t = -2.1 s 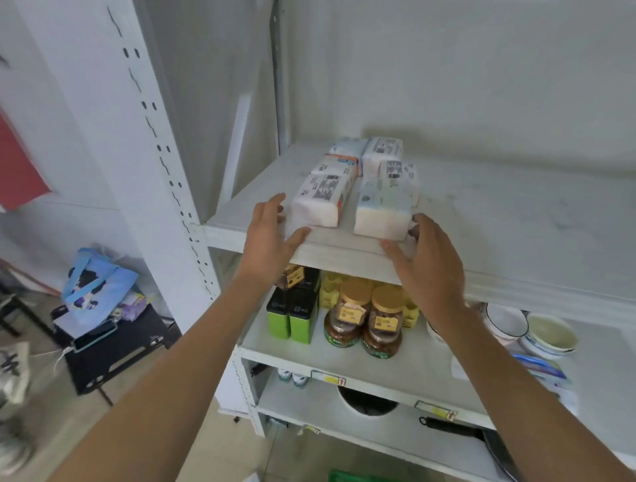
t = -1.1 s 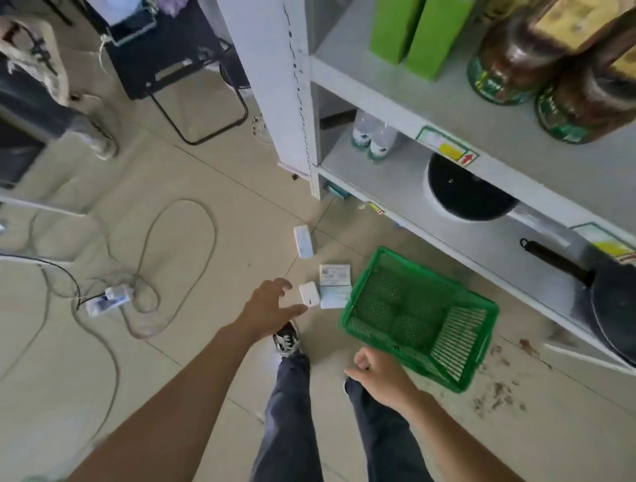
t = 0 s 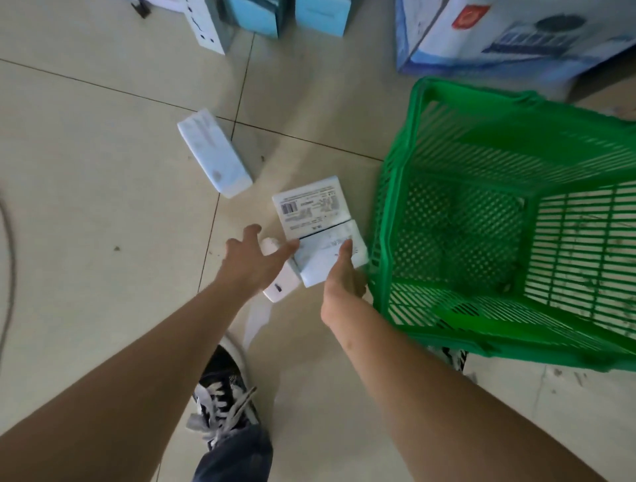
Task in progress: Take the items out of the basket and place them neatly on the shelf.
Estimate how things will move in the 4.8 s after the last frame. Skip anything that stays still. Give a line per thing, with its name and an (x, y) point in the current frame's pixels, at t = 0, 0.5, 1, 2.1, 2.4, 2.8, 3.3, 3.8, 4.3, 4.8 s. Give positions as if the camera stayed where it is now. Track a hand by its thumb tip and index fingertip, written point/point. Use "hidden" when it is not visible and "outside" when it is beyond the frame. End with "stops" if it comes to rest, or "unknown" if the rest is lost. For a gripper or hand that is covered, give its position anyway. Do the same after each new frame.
white tissue pack with black mark: (281, 276) (250, 290) (145, 286) hidden hidden hidden hidden hidden hidden hidden
light blue tissue pack: (328, 252) (322, 254) (269, 277) hidden hidden hidden hidden hidden hidden hidden
left hand: (296, 238)/(258, 224) (247, 301)/(231, 279) (155, 328)/(125, 243) unknown
right hand: (345, 242)/(345, 267) (317, 239)/(333, 257) (246, 277)/(285, 255) unknown

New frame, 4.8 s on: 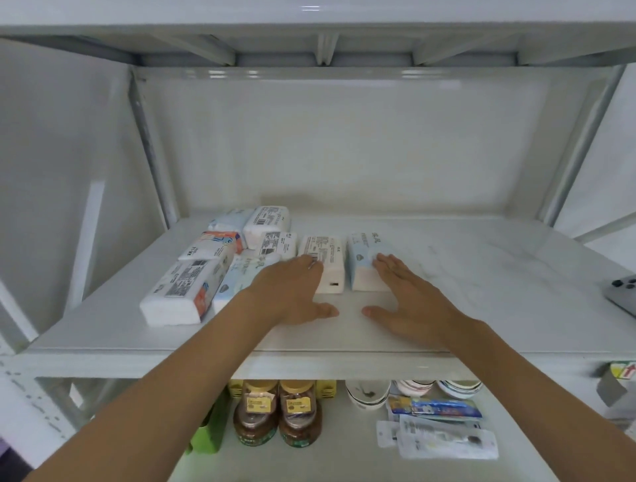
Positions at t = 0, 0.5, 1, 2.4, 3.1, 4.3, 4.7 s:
white tissue pack with black mark: (324, 261) (315, 240) (305, 231) hidden hidden hidden hidden
light blue tissue pack: (369, 260) (353, 238) (340, 229) hidden hidden hidden hidden
left hand: (337, 307)/(319, 259) (328, 276)/(309, 238) (314, 254)/(298, 226) outside outside outside outside
right hand: (364, 303)/(375, 254) (348, 276)/(358, 233) (328, 260)/(344, 224) outside outside outside outside

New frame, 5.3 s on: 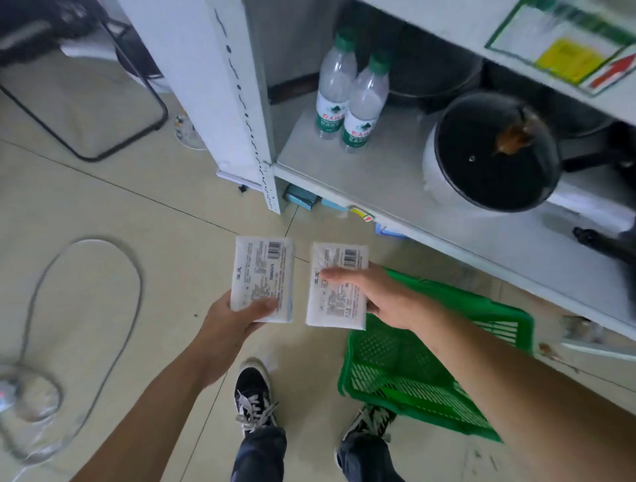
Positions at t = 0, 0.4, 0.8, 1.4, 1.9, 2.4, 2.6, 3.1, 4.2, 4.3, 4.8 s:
white and blue tissue pack: (262, 278) (287, 217) hidden hidden hidden hidden hidden hidden hidden hidden hidden
white tissue pack with barcode: (338, 285) (526, 254) hidden hidden hidden hidden hidden hidden hidden hidden hidden
left hand: (277, 307)/(272, 290) (326, 315)/(304, 252) unknown
right hand: (320, 284)/(321, 283) (500, 236)/(447, 240) unknown

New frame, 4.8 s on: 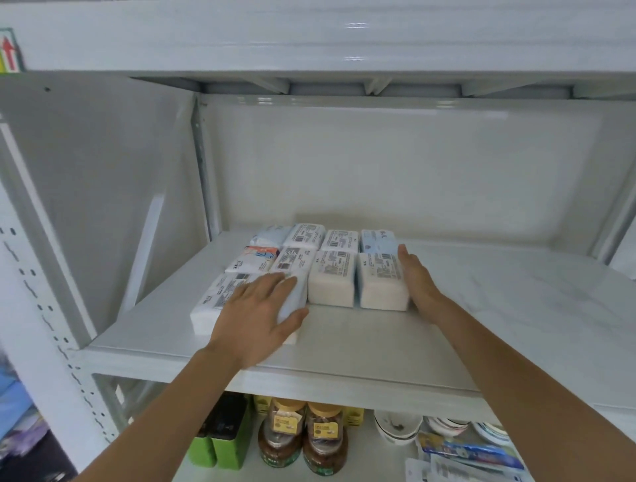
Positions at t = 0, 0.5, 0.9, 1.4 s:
left hand: (301, 308)/(291, 280) (256, 275)/(256, 261) (209, 272)/(224, 283) (209, 276)/(227, 282)
right hand: (400, 244)/(399, 258) (392, 240)/(376, 255) (392, 253)/(406, 244) (371, 294)/(387, 264)

